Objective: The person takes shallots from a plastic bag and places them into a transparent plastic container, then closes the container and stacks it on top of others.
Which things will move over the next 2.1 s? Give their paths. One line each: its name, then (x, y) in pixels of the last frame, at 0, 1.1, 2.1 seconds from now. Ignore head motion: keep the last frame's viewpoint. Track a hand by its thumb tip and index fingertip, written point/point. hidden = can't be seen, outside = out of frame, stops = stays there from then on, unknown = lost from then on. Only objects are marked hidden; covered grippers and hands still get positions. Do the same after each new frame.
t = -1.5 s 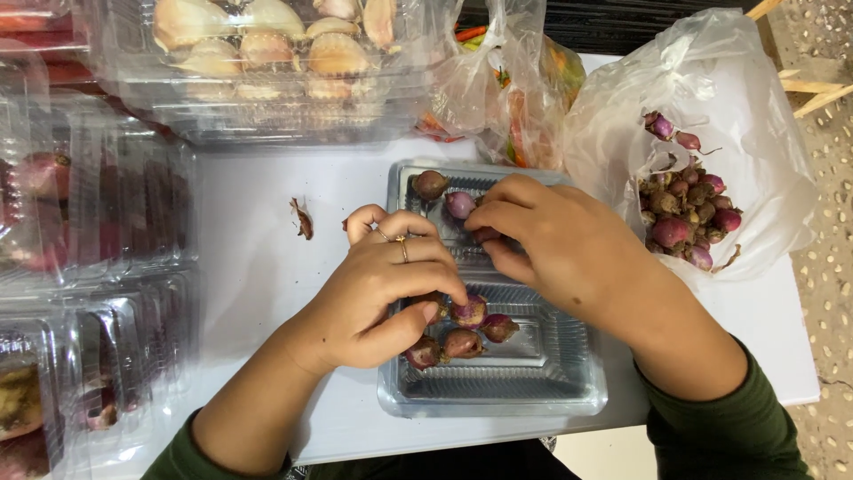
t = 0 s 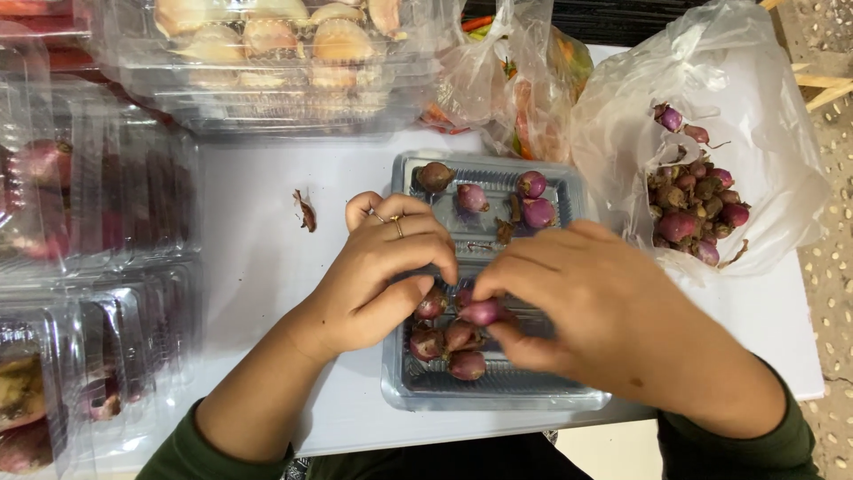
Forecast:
small purple shallot: (482, 312) (499, 352) (499, 352)
pale pink-purple shallot: (471, 199) (540, 322) (526, 365)
left hand: (425, 282)/(446, 289) (423, 237)/(439, 237) (420, 220)/(446, 205)
right hand: (494, 326)/(487, 308) (547, 346)/(544, 331) (522, 260)/(501, 256)

